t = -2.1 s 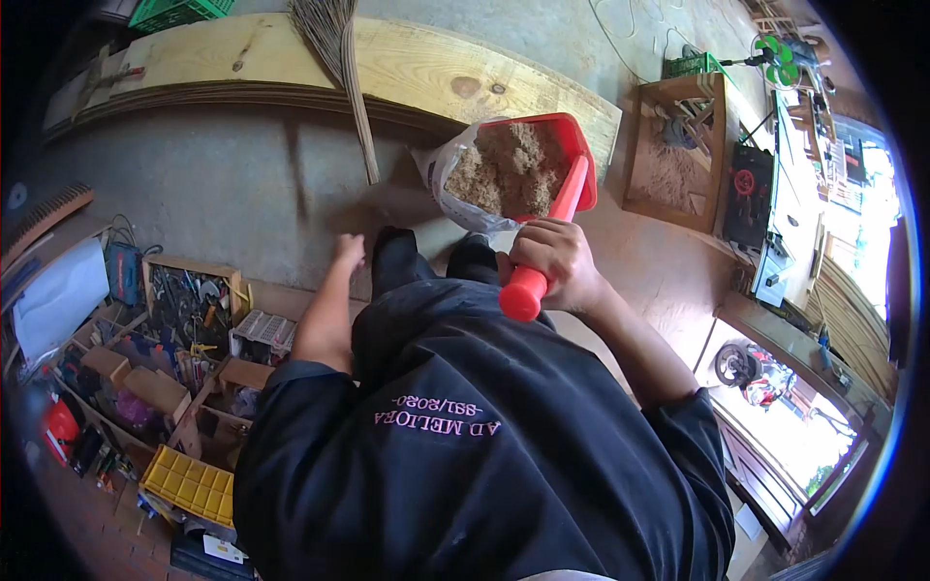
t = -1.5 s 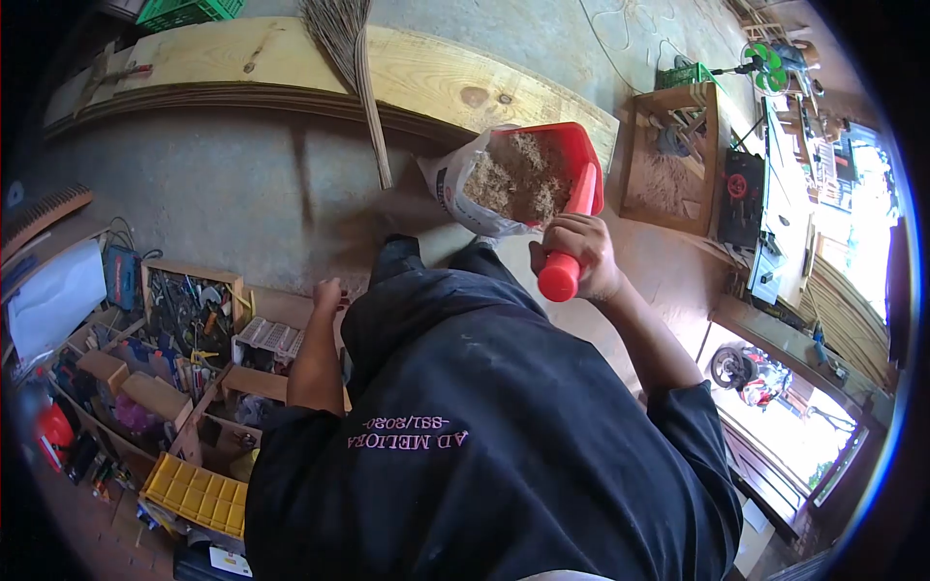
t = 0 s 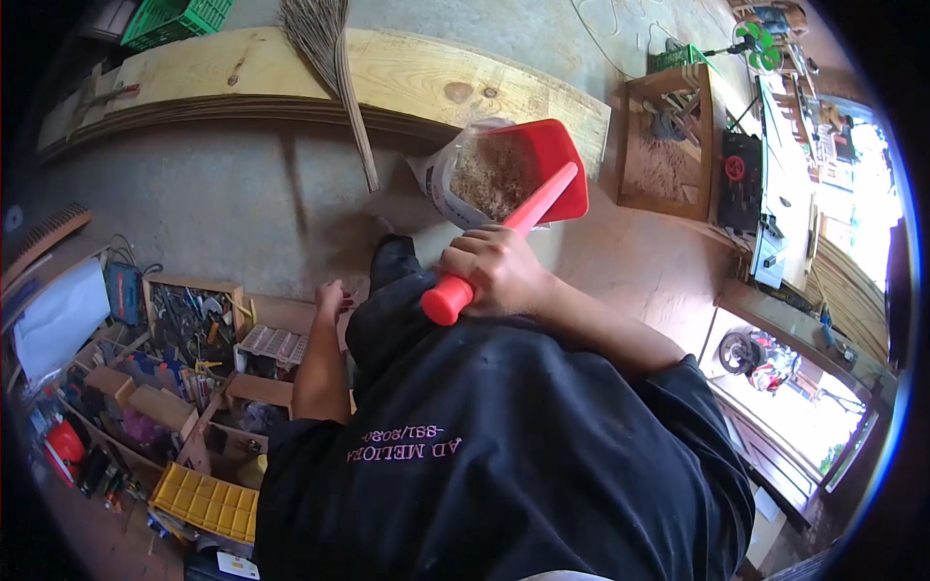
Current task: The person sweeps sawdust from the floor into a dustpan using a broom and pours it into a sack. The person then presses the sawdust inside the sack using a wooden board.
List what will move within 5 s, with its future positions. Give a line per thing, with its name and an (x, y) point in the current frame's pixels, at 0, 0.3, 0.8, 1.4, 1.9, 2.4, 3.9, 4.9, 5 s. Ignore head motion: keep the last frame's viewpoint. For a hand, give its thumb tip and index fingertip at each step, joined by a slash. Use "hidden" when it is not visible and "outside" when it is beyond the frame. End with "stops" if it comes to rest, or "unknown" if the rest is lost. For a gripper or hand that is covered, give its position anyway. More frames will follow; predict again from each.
red long-handled dustpan: (545, 192) (546, 188) (556, 179) (541, 134) (550, 121) (556, 144) (564, 158) (543, 164) (542, 162)
white sack of sawdust: (468, 177) (468, 177) (468, 177) (476, 174) (476, 178) (470, 168) (491, 189) stops
left hand: (340, 280)/(344, 284) (337, 282)/(338, 286) (329, 265)/(331, 270) (484, 228)/(485, 217) (494, 242)/(495, 241) (500, 226)/(507, 210) (317, 322)/(321, 330) (319, 285)/(325, 290) (324, 279)/(329, 284)
right hand: (452, 287)/(454, 267) (437, 279)/(442, 262) (461, 265)/(460, 248) (525, 201)/(533, 185) (543, 185)/(539, 163) (495, 209)/(503, 190) (430, 250)/(429, 224) (365, 271)/(369, 254) (365, 278)/(369, 260)

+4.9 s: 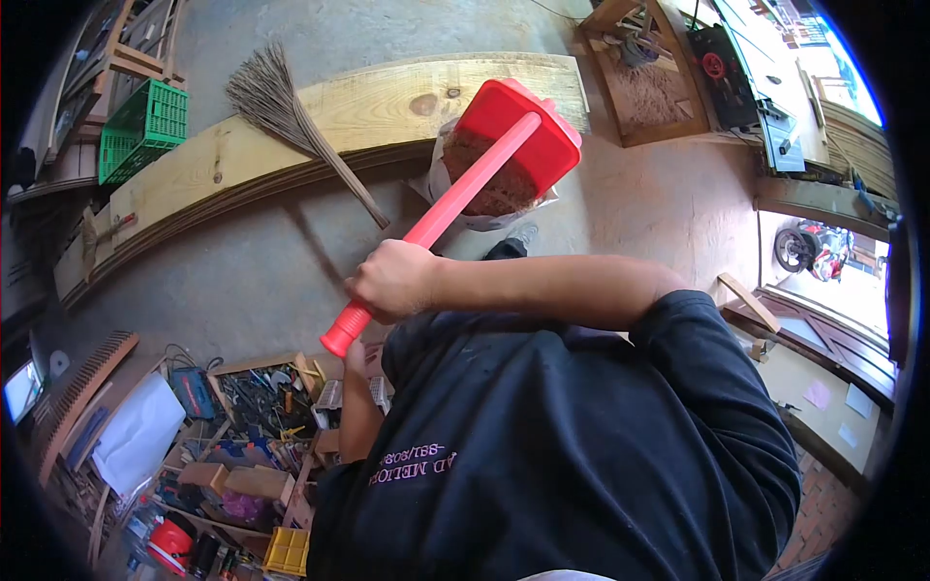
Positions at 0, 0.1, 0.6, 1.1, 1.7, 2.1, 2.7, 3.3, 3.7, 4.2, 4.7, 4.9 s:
red long-handled dustpan: (501, 150) (501, 148) (496, 135) (519, 137) (529, 144) (533, 142) (505, 56) (416, 98) (396, 87) (398, 94) (418, 92) (418, 92)
left hand: (361, 330)/(369, 333) (363, 324)/(370, 326) (369, 336)/(376, 338) (367, 339)/(374, 342) (369, 327)/(375, 329) (368, 304)/(373, 306) (467, 179)/(438, 139) (425, 1)/(412, 8) (394, 42)/(385, 51) (388, 69)/(374, 67) (692, 162)/(693, 140) (815, 469)/(827, 458)
right hand: (378, 311)/(377, 295) (381, 317)/(379, 300) (391, 327)/(389, 308) (400, 337)/(401, 320) (400, 342)/(394, 327) (382, 331)/(379, 319) outside/(654, 2) (602, 211)/(598, 204) (630, 328)/(625, 331) (541, 371)/(537, 376) (567, 356)/(561, 357) (583, 363)/(577, 364)

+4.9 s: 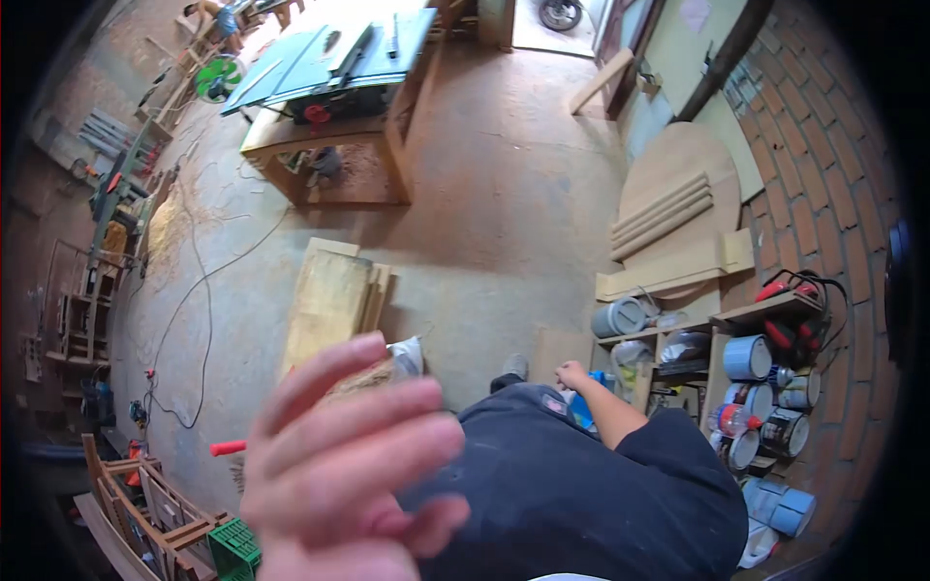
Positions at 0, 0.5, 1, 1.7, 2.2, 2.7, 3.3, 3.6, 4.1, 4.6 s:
white sack of sawdust: (395, 366) (395, 366) (356, 384) (364, 388) (367, 387) (367, 387) (367, 387) (367, 387) (367, 391) (366, 395)
wooden stick with black grip: (394, 36) (394, 36) (394, 36) (394, 36) (385, 26) (330, 25) (250, 316) (301, 490) (268, 451) (245, 406)
left hand: (463, 493)/(441, 454) (598, 191)/(594, 140) (407, 318)/(402, 320) (345, 295)/(349, 299) (424, 305)/(430, 307) (387, 243)/(382, 257) (292, 359)/(297, 367) outside (156, 511)/(173, 524) (220, 447)/(225, 449)
right hand: (556, 371)/(556, 376) (591, 363)/(591, 368) (576, 352)/(584, 355) (413, 68)/(419, 64) (384, 48)/(398, 47) (332, 34)/(330, 43) (352, 350)/(365, 362) (409, 351)/(412, 344) (382, 358)/(395, 349) (374, 360)/(386, 358)

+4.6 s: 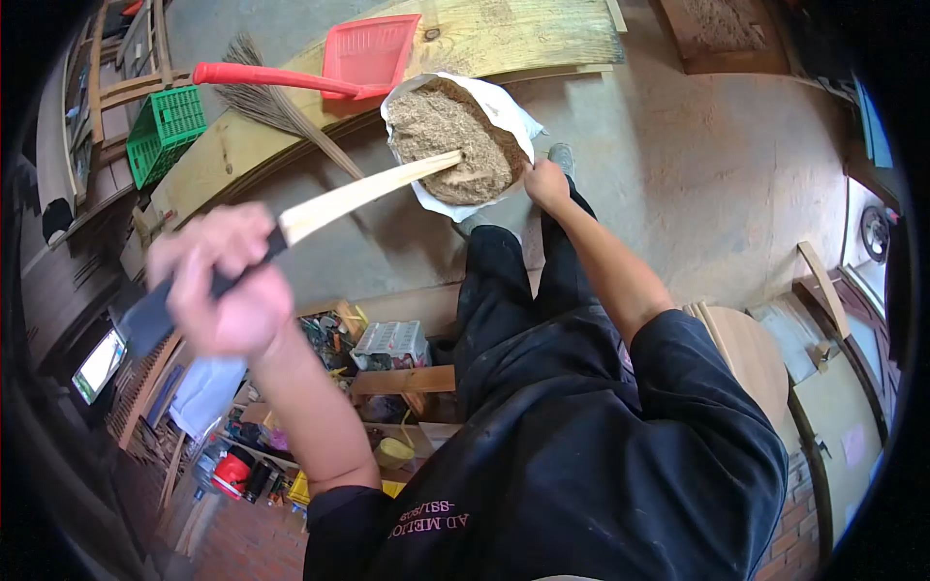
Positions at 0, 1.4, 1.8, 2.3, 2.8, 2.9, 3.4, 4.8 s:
wooden stick with black grip: (327, 208) (306, 247) (424, 156) (352, 142) (319, 169) (280, 204) (405, 173) (264, 209)
right hand: (523, 161)/(532, 172) (515, 156)/(524, 171) (510, 157)/(520, 171) (518, 158)/(527, 172) (517, 162)/(529, 176) (517, 162)/(530, 174) (512, 157)/(525, 169) (478, 106)/(490, 86)

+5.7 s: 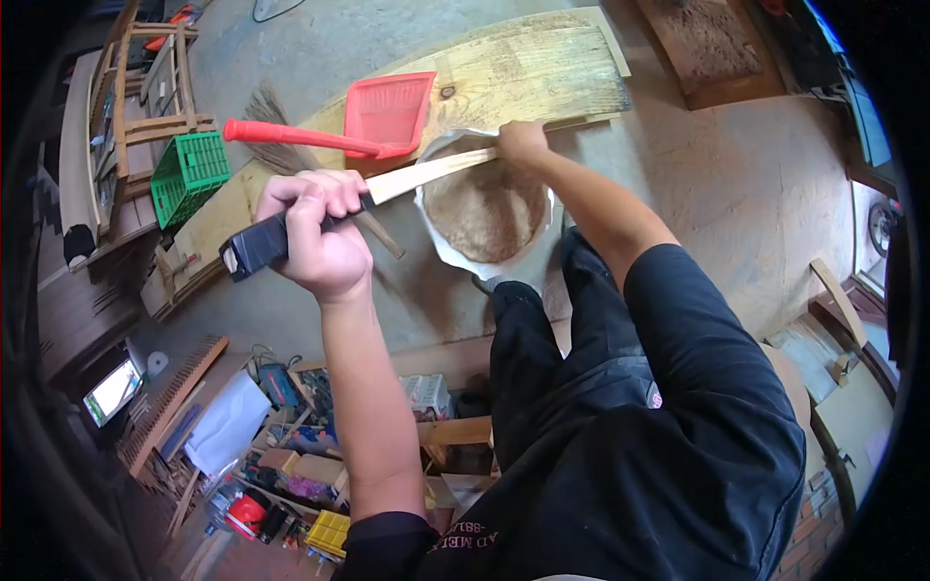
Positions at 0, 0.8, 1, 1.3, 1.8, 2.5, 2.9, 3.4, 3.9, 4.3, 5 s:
white sack of sawdust: (485, 205) (477, 210) (476, 210) (477, 207) (472, 222) (477, 197) (479, 197) (483, 199) (482, 195) (482, 198) (487, 202)
wooden stick with black grip: (385, 187) (285, 340) (284, 333) (288, 291) (324, 298) (331, 339) (349, 279) (374, 321) (428, 308) (362, 330) (458, 207)
left hand: (301, 201)/(306, 204) (128, 504)/(149, 508) (183, 421)/(197, 430) (238, 334)/(238, 339) (280, 310)/(279, 315) (254, 363)/(256, 361) (292, 287)/(289, 294) (314, 335)/(315, 346) (348, 312)/(337, 327) (195, 413)/(202, 427) (327, 207)/(320, 226)
right hand: (505, 139)/(509, 140) (452, 151)/(448, 139) (433, 149)/(439, 143) (439, 144)/(445, 139) (449, 177)/(449, 148) (518, 263)/(515, 281) (517, 267)/(519, 280) (519, 269)/(522, 282) (519, 263)/(518, 269) (518, 265)/(515, 273) (549, 211)/(554, 214)

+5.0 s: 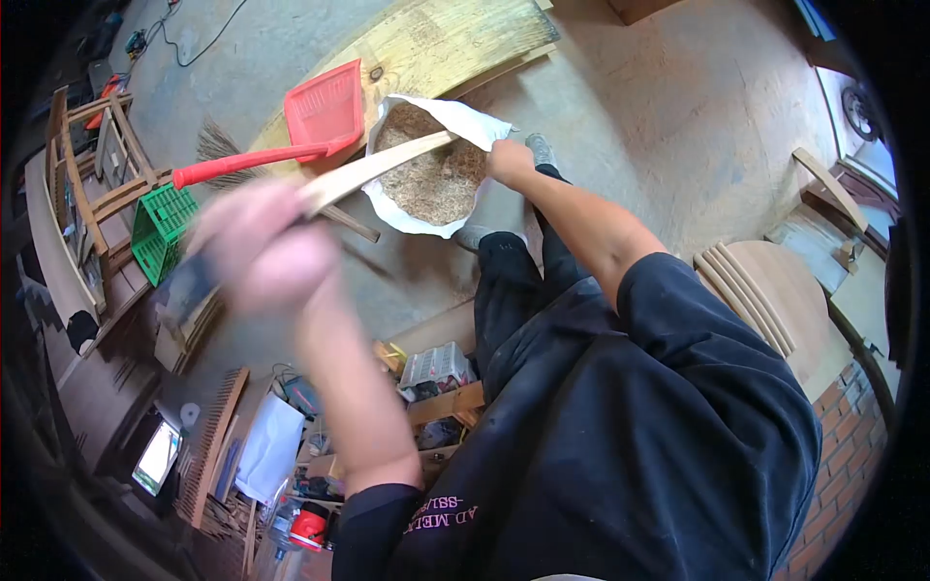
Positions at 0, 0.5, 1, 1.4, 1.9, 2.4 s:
wooden stick with black grip: (337, 184) (238, 284) (208, 335) (229, 293) (259, 225) (304, 309)
left hand: (233, 223)/(235, 239) (135, 372)/(153, 378) (112, 446)/(122, 429) (116, 405)/(124, 381) (140, 295)/(152, 295) (147, 479)/(169, 464)
right hand: (494, 156)/(502, 158) (492, 148)/(500, 147) (489, 148)/(495, 146) (491, 150)/(497, 148) (488, 147)/(494, 147) (428, 121)/(423, 111)

